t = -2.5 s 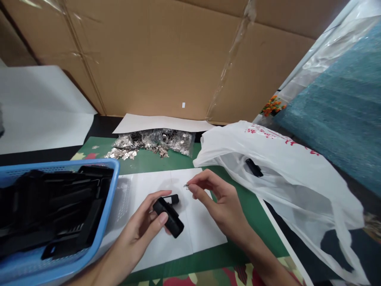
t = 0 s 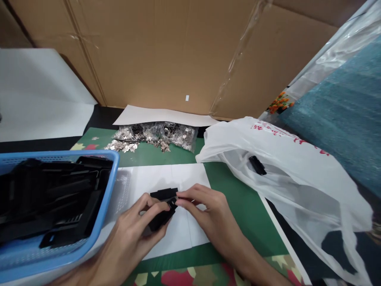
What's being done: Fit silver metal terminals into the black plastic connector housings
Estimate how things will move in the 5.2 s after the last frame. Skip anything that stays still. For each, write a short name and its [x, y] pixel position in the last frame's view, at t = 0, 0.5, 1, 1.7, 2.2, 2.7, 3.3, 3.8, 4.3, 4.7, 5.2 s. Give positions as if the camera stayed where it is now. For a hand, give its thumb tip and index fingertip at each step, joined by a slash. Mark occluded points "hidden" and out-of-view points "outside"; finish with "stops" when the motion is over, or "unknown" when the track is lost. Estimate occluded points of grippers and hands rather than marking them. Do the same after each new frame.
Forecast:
black plastic connector housing: [162, 217] [161, 218] [158, 216] [155, 209] [155, 207] [158, 212] [158, 219] [160, 219] [165, 213] [166, 208] [166, 212]
small silver metal terminal: hidden hidden hidden hidden hidden hidden [124, 149] [142, 169] [176, 203] [172, 191] [173, 188]
left hand: [161, 216]/[171, 209] [163, 218]/[172, 211] [162, 216]/[172, 201] [160, 206]/[169, 195] [161, 203]/[170, 196] [162, 206]/[172, 208] [162, 215]/[169, 205] [165, 215]/[171, 209] [172, 222]/[166, 205] [164, 205]/[172, 183] [164, 207]/[180, 194]
right hand: [178, 201]/[175, 199] [176, 204]/[173, 200] [178, 216]/[166, 191] [171, 212]/[167, 194] [182, 206]/[166, 194] [179, 214]/[168, 193] [126, 150]/[134, 148] [143, 156]/[145, 161] [177, 203]/[176, 200] [180, 192]/[174, 193] [180, 195]/[175, 200]

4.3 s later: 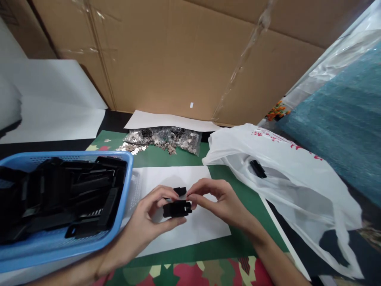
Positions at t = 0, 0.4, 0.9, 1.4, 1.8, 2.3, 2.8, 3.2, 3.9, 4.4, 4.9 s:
black plastic connector housing: [177, 209] [178, 204] [178, 208] [177, 218] [178, 210] [178, 210] [179, 214] [180, 215] [177, 212] [173, 222] [163, 190]
small silver metal terminal: [188, 199] [185, 188] [185, 186] [187, 189] [189, 191] hidden hidden hidden hidden hidden hidden
left hand: [184, 216]/[178, 202] [177, 201]/[182, 183] [178, 203]/[189, 193] [176, 211]/[187, 200] [177, 201]/[183, 185] [179, 201]/[188, 189] [181, 203]/[193, 194] [180, 204]/[190, 196] [182, 221]/[185, 193] [168, 223]/[184, 194] [168, 192]/[165, 212]
right hand: [190, 199]/[187, 197] [192, 190]/[187, 190] [191, 193]/[187, 197] [187, 202]/[185, 196] [191, 196]/[186, 196] [190, 196]/[188, 202] [192, 201]/[190, 207] [191, 201]/[189, 208] [189, 203]/[190, 210] [186, 203]/[176, 208] [176, 203]/[179, 184]

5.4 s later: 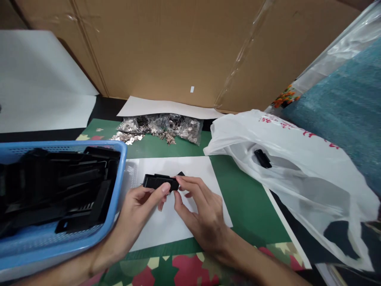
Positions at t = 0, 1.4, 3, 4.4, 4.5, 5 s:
black plastic connector housing: [161, 184] [166, 201] [267, 158] [264, 158] stops
black plastic connector housing: [180, 175] [180, 175] [175, 186] [174, 205] [175, 200] [172, 190]
left hand: [167, 185]/[162, 207] [170, 204]/[176, 189] [172, 194]/[175, 180] [172, 204]/[180, 204] [170, 201]/[177, 201] [167, 198]/[171, 194]
right hand: [180, 193]/[175, 184] [185, 203]/[181, 175] [271, 154]/[271, 159] [177, 138]/[172, 136] [177, 143]/[170, 139] [196, 177]/[190, 179]

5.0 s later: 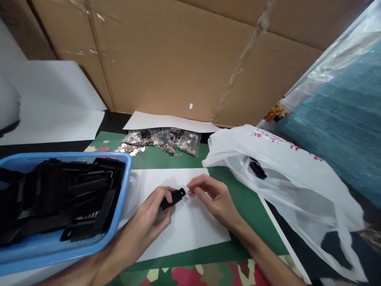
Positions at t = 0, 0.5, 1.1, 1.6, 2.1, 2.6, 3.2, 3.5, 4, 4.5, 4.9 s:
black plastic connector housing: [173, 198] [173, 200] [173, 205] [171, 204] [174, 206] [174, 207] [176, 212] [174, 213] [173, 210] [172, 212] [178, 215]
small silver metal terminal: [188, 194] [180, 208] [190, 195] [188, 197] [188, 196] [190, 199] [188, 199] [187, 197] hidden hidden hidden
left hand: [167, 207]/[172, 203] [170, 206]/[173, 198] [168, 211]/[177, 198] [169, 212]/[176, 198] [173, 213]/[175, 202] [174, 214]/[179, 201] [172, 201]/[179, 185] [171, 203]/[181, 189] [168, 198]/[180, 190] [171, 202]/[185, 192] [179, 217]/[180, 202]
right hand: [195, 186]/[190, 189] [183, 212]/[185, 212] [191, 194]/[192, 193] [188, 201]/[189, 195] [189, 199]/[188, 194] [195, 202]/[192, 200] [195, 200]/[191, 195] [193, 200]/[188, 196] [190, 209]/[181, 192] [189, 212]/[183, 200] [192, 218]/[190, 181]

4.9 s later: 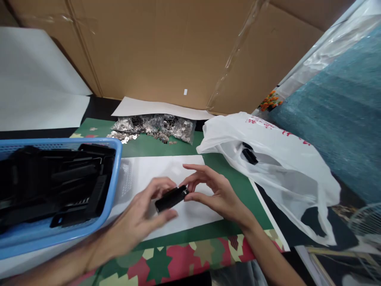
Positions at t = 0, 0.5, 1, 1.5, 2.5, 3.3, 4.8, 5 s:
black plastic connector housing: [171, 199] [169, 205] [167, 203] [161, 189] [168, 223] [161, 201] [162, 197] [162, 201]
left hand: [172, 201]/[173, 186] [171, 212]/[188, 196] [172, 203]/[185, 192] [168, 186]/[173, 182] [185, 228]/[186, 219] [174, 195]/[177, 199] [168, 200]/[172, 187] [167, 200]/[171, 188]
right hand: [185, 201]/[183, 166] [184, 208]/[181, 181] [181, 207]/[178, 183] [184, 190]/[172, 179] [135, 142]/[136, 140] [135, 140]/[140, 139] [183, 189]/[185, 188] [179, 191]/[184, 193]

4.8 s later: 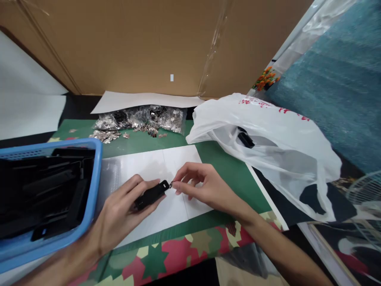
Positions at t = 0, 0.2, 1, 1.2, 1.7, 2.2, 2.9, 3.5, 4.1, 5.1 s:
black plastic connector housing: [151, 195] [152, 199] [152, 207] [150, 213] [150, 208] [153, 207] [150, 202] [142, 186] [151, 199] [243, 135]
small silver metal terminal: [170, 185] [169, 183] [168, 190] [170, 195] hidden hidden hidden hidden hidden hidden
left hand: [159, 197]/[161, 183] [157, 197]/[160, 185] [157, 207]/[163, 193] [157, 211]/[164, 196] [156, 206]/[163, 193] [154, 206]/[164, 193] [158, 202]/[160, 192] [159, 180]/[153, 189] [166, 195]/[158, 200] [163, 191]/[164, 195]
right hand: [171, 185]/[175, 183] [168, 187]/[175, 187] [169, 193]/[177, 197] [170, 203]/[173, 194] [170, 193]/[169, 192] [169, 193]/[172, 196] [168, 189]/[170, 193] [168, 188]/[158, 177] [172, 208]/[165, 193] [187, 158]/[188, 163]

